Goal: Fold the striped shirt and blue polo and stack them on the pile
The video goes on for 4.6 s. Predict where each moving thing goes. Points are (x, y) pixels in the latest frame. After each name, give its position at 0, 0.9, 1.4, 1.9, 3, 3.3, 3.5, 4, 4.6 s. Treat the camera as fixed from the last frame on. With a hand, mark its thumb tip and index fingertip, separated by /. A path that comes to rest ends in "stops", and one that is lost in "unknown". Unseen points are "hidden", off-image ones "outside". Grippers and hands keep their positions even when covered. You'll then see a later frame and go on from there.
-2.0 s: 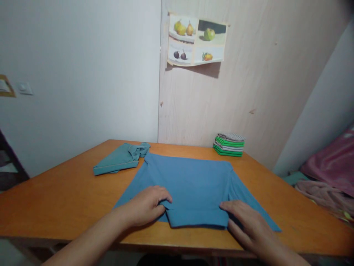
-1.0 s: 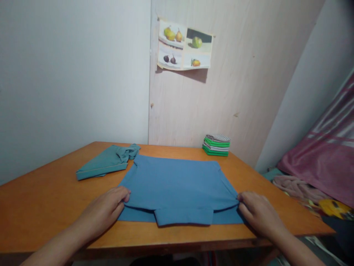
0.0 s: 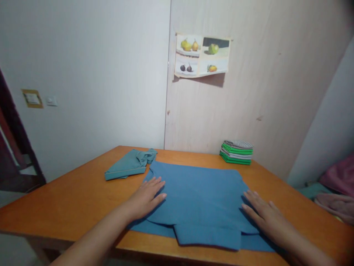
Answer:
blue polo shirt: (200, 203) (199, 199) (199, 199) (199, 199) (197, 198) (197, 197) (197, 197) (199, 202) (199, 205)
left hand: (165, 197)/(164, 186) (185, 212)/(185, 196) (191, 198)/(188, 186) (193, 191)/(191, 181) (165, 165)/(169, 161) (163, 165)/(165, 161) (162, 163)/(163, 163) (155, 173)/(158, 174) (156, 174)/(162, 168)
right hand: (244, 209)/(243, 196) (221, 217)/(218, 200) (208, 198)/(210, 187) (206, 191)/(206, 182) (229, 173)/(223, 166) (228, 173)/(222, 168) (229, 170)/(228, 170) (243, 182)/(240, 182) (234, 183)/(227, 175)

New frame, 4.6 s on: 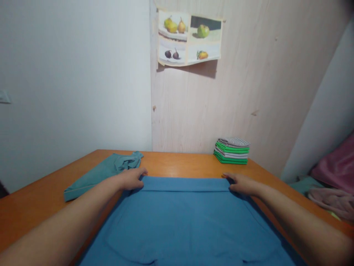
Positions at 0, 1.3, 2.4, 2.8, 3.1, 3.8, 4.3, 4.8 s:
blue polo shirt: (191, 223) (200, 247) (196, 242) (192, 232) stops
left hand: (139, 185)/(147, 175) (104, 256)/(108, 255) (149, 238)/(150, 212) unknown
right hand: (232, 188)/(223, 179) (298, 265)/(290, 249) (251, 222)/(247, 207) (236, 218)/(239, 202) (230, 214)/(234, 199) (196, 228)/(198, 205) unknown

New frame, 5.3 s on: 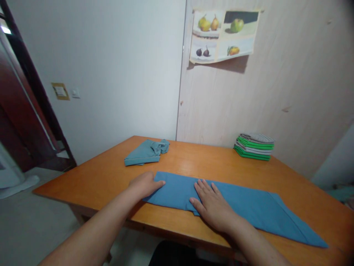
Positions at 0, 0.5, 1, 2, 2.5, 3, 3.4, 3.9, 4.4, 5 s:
blue polo shirt: (224, 201) (228, 204) (235, 205) (245, 207) (246, 207) (247, 207) (231, 203) (211, 198) (211, 197) (216, 155)
left hand: (165, 182)/(155, 185) (167, 179)/(162, 182) (183, 176)/(182, 169) (196, 188)/(194, 178) (200, 193)/(198, 179) (204, 212)/(203, 188) (181, 181)/(181, 180) (155, 192)/(154, 179) unknown

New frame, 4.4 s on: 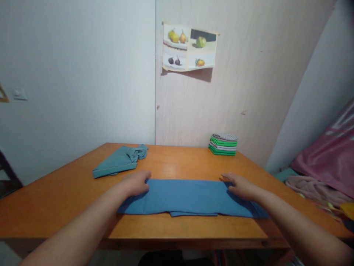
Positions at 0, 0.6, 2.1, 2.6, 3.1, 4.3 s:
blue polo shirt: (191, 197) (192, 154) (186, 178) (189, 196) stops
right hand: (232, 189)/(222, 177) (234, 160)/(231, 159) (208, 170)/(208, 170) (234, 197)/(233, 199) (225, 181)/(222, 175) (255, 214)/(248, 201)

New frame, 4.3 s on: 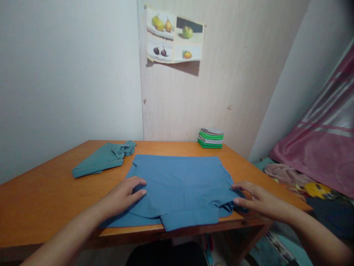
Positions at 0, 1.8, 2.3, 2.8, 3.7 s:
blue polo shirt: (178, 188) (170, 171) (168, 156) (180, 165) (176, 168)
left hand: (146, 191)/(147, 186) (177, 129)/(176, 132) (151, 98)/(153, 98) (125, 112)/(124, 116) (139, 167)/(140, 170)
right hand: (236, 200)/(230, 189) (177, 202)/(181, 180) (181, 176)/(178, 176) (227, 137)/(220, 135) (219, 175)/(209, 170)

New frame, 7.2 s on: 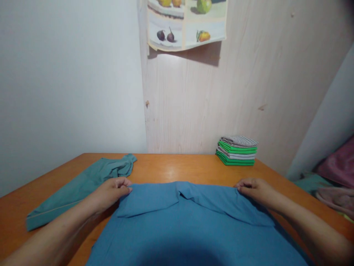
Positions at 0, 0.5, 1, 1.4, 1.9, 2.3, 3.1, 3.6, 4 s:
blue polo shirt: (189, 225) (191, 227) (192, 229) (191, 223) (191, 222) (192, 213) (194, 231) (195, 225) (191, 208)
left hand: (136, 189)/(132, 189) (130, 179)/(125, 184) (128, 197)/(129, 186) (121, 173)/(121, 170) (129, 188)/(136, 171) (145, 166)/(143, 161) (128, 222)/(133, 216) outside/(123, 250) (118, 215)/(119, 219)
right hand: (237, 188)/(237, 192) (248, 178)/(247, 183) (255, 206)/(270, 211) (259, 173)/(264, 188) (251, 182)/(245, 170) (257, 169)/(253, 165) unknown

